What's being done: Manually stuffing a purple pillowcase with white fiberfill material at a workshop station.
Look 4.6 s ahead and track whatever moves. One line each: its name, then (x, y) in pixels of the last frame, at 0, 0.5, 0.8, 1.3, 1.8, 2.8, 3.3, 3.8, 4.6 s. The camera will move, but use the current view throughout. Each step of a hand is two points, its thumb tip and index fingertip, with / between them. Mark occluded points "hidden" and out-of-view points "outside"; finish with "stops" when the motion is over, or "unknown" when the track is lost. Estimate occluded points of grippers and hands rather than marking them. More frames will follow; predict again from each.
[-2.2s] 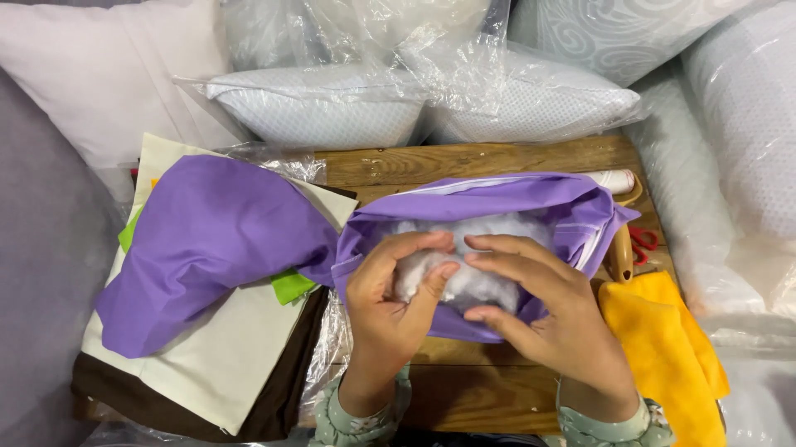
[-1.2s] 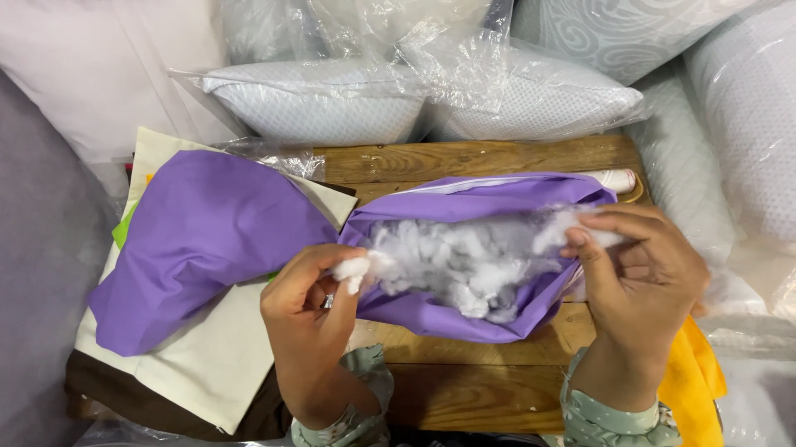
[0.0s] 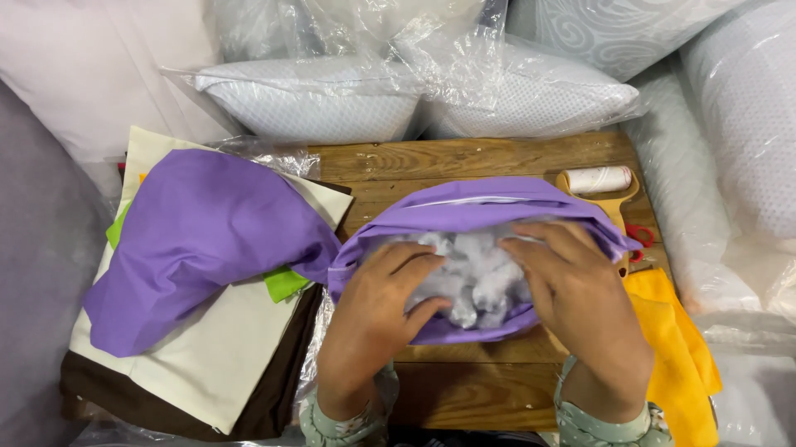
left hand: (445, 302)/(448, 262) (435, 293)/(434, 254) (453, 289)/(452, 276) (432, 301)/(432, 289) outside outside outside outside outside
right hand: (515, 264)/(499, 247) (526, 245)/(522, 224) (496, 251)/(483, 222) (526, 248)/(523, 246) (350, 446)/outside outside outside outside outside

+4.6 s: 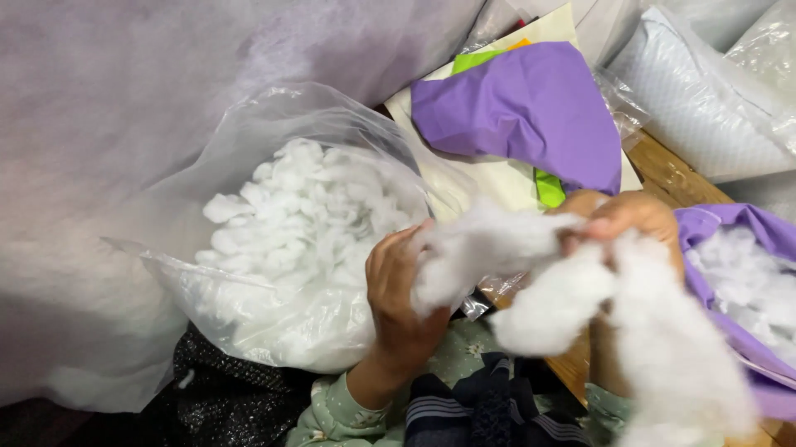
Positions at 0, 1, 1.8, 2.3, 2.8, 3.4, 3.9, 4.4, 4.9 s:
large white fiberfill handful: (572, 286) outside outside outside outside outside outside outside outside
left hand: (451, 282)/(425, 230) outside outside outside (792, 274)/outside (786, 262)/outside outside outside outside
right hand: (617, 241)/(582, 248) outside outside outside outside outside outside outside outside

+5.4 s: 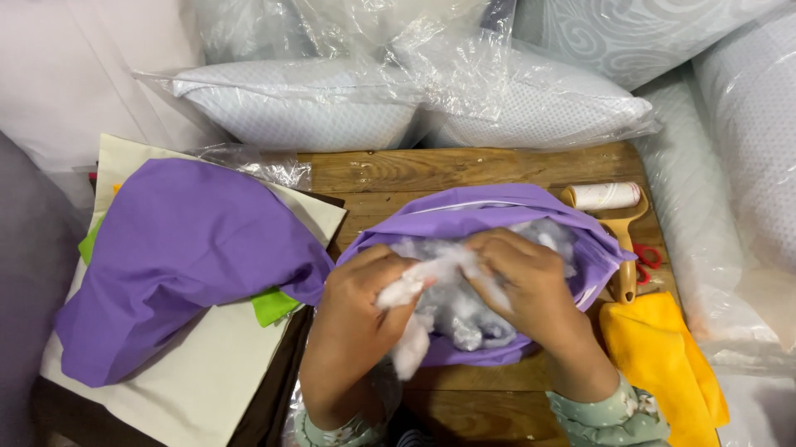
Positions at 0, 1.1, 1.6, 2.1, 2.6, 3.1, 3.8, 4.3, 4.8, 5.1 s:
purple zippered pillowcase: (479, 273) (479, 273) (479, 273) (479, 273) (479, 273) (479, 273) (479, 273) (483, 296) (477, 296) (467, 289)
large white fiberfill handful: (429, 288) (436, 308) (423, 303) (460, 290) (471, 309) (409, 296) (423, 305) (388, 328) (405, 294) (467, 305)
left hand: (419, 283)/(425, 275) (460, 281)/(460, 280) (445, 272)/(442, 260) (467, 292)/(455, 250) (457, 289)/(463, 283) (395, 272)/(375, 265) (393, 304)/(403, 291) (353, 302)/(354, 304) (389, 281)/(394, 262) (451, 303)/(460, 282)
right hand: (478, 264)/(487, 266) (509, 300)/(509, 240) (504, 276)/(505, 252) (506, 276)/(504, 272) (550, 280)/(513, 268) (524, 296)/(515, 260) (490, 299)/(478, 292) (524, 328)/(518, 289) (498, 323)/(490, 296) (492, 327)/(499, 242)

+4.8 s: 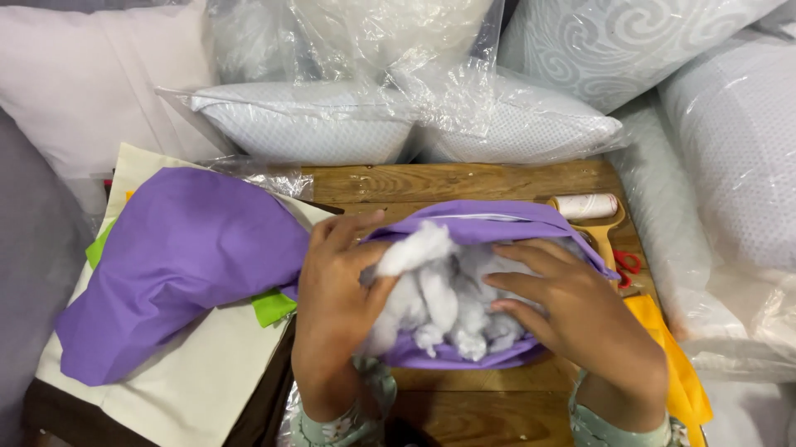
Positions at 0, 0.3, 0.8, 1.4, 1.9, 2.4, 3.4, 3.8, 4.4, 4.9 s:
purple zippered pillowcase: (475, 283) (463, 269) stops
large white fiberfill handful: (410, 279) (467, 286) (472, 274) (455, 280) (424, 257) (443, 261) (453, 268) (413, 284) (408, 263) (468, 271)
left hand: (396, 267)/(400, 250) (452, 285)/(460, 267) (482, 272)/(481, 246) (426, 267)/(442, 257) (434, 243)/(419, 203) (421, 241)/(415, 208) (388, 262)/(401, 245) (406, 272)/(419, 262) (410, 256)/(413, 238) (489, 291)/(464, 251)
right hand: (495, 308)/(487, 285) (490, 305)/(495, 229) (477, 292)/(481, 245) (539, 264)/(528, 263) (499, 279)/(478, 253) (487, 304)/(499, 233) (534, 270)/(531, 267) (478, 319)/(469, 310) (484, 288)/(485, 279) (491, 271)/(488, 248)

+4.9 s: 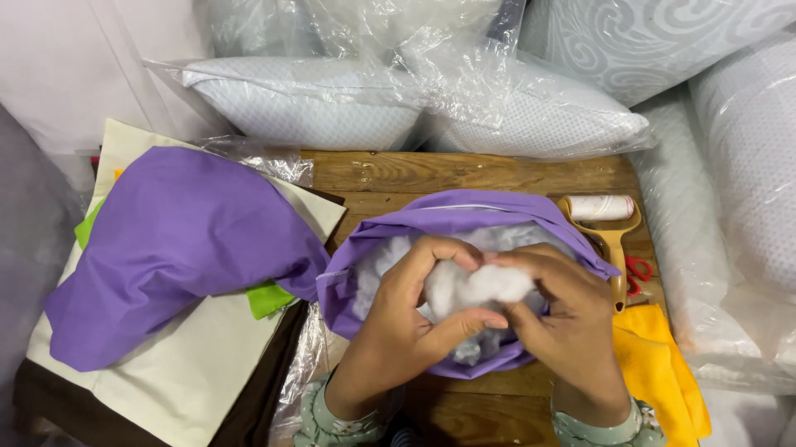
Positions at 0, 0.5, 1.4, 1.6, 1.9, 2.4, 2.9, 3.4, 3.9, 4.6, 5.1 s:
large white fiberfill handful: (476, 287) (487, 297) (393, 259) (415, 255) (476, 293) (499, 287) (449, 276) (468, 280) (483, 308) (463, 280) (463, 280)
left hand: (499, 315)/(473, 268) (499, 305)/(484, 284) (413, 263)/(390, 245) (400, 273)/(408, 252) (462, 302)/(472, 282) (450, 298)/(473, 293) (404, 288)/(412, 274) (452, 288)/(453, 274) (449, 303)/(465, 301) (398, 296)/(394, 256) (419, 398)/(417, 337)
right hand: (500, 285)/(498, 261) (508, 286)/(496, 277) (448, 287)/(433, 278) (466, 299)/(465, 288) (483, 306)/(492, 255) (521, 283)/(511, 271) (537, 279)/(516, 253) (535, 276)/(513, 272) (528, 295)/(504, 301) (436, 325)/(445, 334) (526, 360)/(523, 324)

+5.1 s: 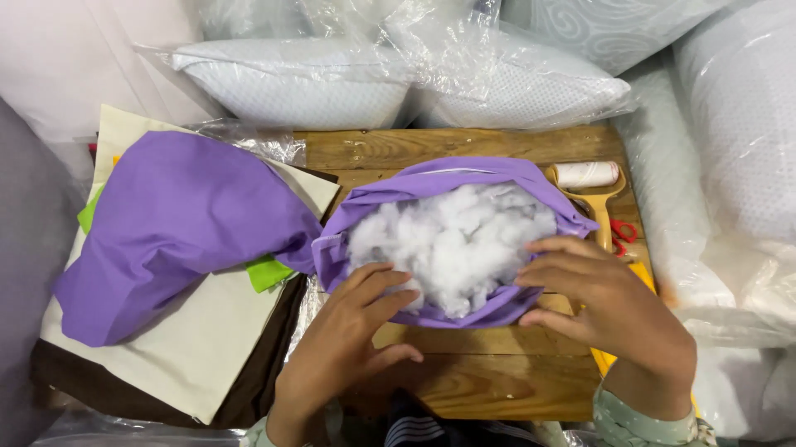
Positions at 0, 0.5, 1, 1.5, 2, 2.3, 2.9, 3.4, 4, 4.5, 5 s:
purple zippered pillowcase: (450, 242) (440, 269) (454, 301) (469, 304) (444, 316) (449, 317) (300, 422) stops
large white fiberfill handful: (454, 246) (448, 264) (453, 297) (476, 289) (449, 312) (452, 304) (447, 320) (447, 320) hidden hidden hidden
left hand: (418, 352)/(414, 295) (364, 333)/(357, 330) (379, 371)/(378, 337) (305, 316)/(294, 260) (318, 336)/(299, 325) (323, 325)/(315, 278) (352, 340)/(342, 302) (348, 348)/(299, 298) outside outside outside
right hand: (518, 312)/(515, 279) (537, 321)/(533, 315) (563, 300)/(555, 286) (643, 278)/(609, 239) (590, 294)/(548, 263) (571, 298)/(562, 245) (506, 364)/(486, 332) (519, 434)/(500, 401) outside outside outside

